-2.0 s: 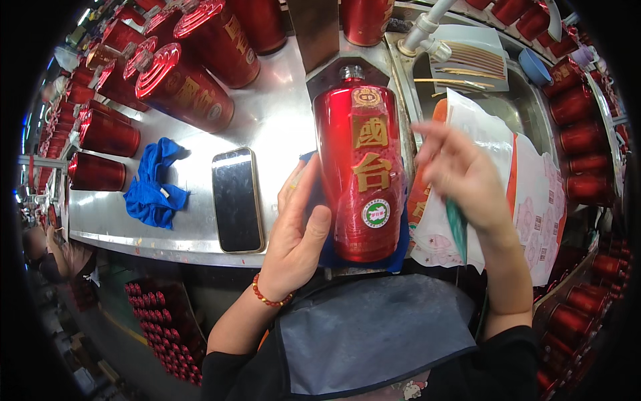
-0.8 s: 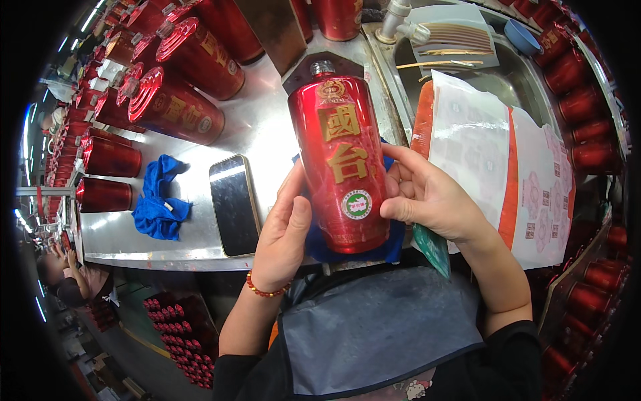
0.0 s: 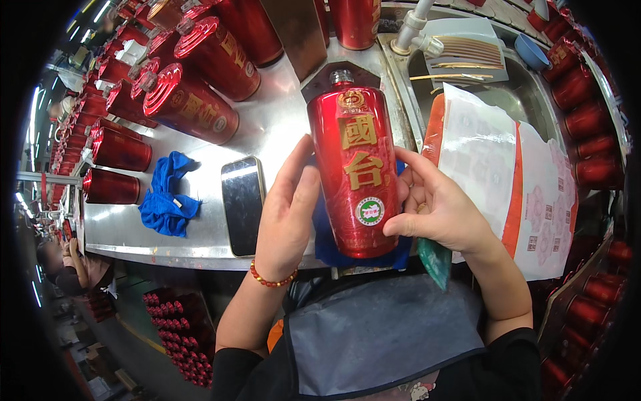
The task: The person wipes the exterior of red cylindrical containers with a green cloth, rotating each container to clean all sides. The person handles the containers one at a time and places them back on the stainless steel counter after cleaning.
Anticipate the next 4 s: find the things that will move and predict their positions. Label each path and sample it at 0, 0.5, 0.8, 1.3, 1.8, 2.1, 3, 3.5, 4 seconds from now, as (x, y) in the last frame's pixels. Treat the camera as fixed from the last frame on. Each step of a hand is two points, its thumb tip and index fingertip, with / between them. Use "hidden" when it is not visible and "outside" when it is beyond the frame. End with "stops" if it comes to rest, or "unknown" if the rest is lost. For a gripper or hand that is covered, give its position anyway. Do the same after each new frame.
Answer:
green scraper: (436, 261) (428, 265) (426, 265) (431, 252) (438, 247) (436, 248) (446, 217) (421, 164) (423, 161)
left hand: (313, 169)/(309, 134) (357, 157)/(337, 112) (354, 157)/(334, 111) (350, 99)/(329, 90) (335, 101)/(323, 91) (363, 131)/(319, 98) (341, 99)/(328, 92) (342, 111)/(329, 95) (329, 100)/(333, 94)
right hand: (380, 230)/(383, 157) (371, 240)/(377, 156) (374, 240)/(379, 156) (376, 216)/(377, 154) (381, 208)/(380, 147) (378, 216)/(381, 145) (383, 164)/(380, 125) (360, 98)/(360, 95) (359, 98)/(360, 96)

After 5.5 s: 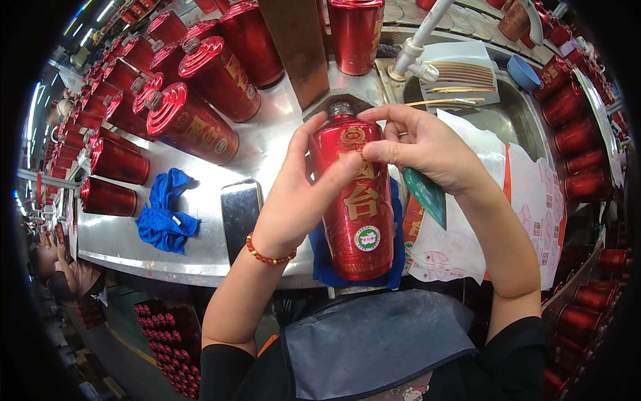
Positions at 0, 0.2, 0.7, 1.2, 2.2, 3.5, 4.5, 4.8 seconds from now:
green scraper: (426, 194) (424, 189) (426, 188) (419, 118) (411, 90) (410, 248) (419, 249) (412, 260)
left hand: (351, 153)/(325, 120) (335, 135)/(331, 121) (328, 132)/(333, 121) (347, 141)/(334, 123) (362, 271)/(298, 156) (345, 232)/(314, 183) (341, 230)/(321, 183) (335, 228)/(320, 180)
right hand: (365, 152)/(360, 123) (364, 139)/(360, 124) (364, 138)/(360, 124) (408, 69)/(384, 90) (399, 109)/(398, 92) (382, 198)/(370, 198) (387, 205)/(378, 202) (382, 221)/(379, 208)

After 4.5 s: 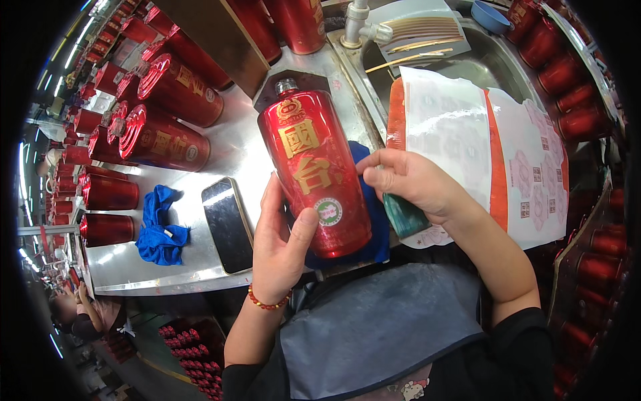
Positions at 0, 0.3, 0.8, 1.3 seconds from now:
red bottle with gold characters: (314, 169) (312, 169) (326, 166) (327, 166)
green scraper: (405, 215) (401, 228) (409, 248) (410, 240)
left hand: (314, 209)/(290, 166) (307, 208)/(289, 164) (363, 264)/(289, 171) (331, 228)/(292, 171)
right hand: (357, 174)/(353, 173) (357, 192)/(356, 179) (361, 221)/(358, 178) (365, 204)/(359, 176)

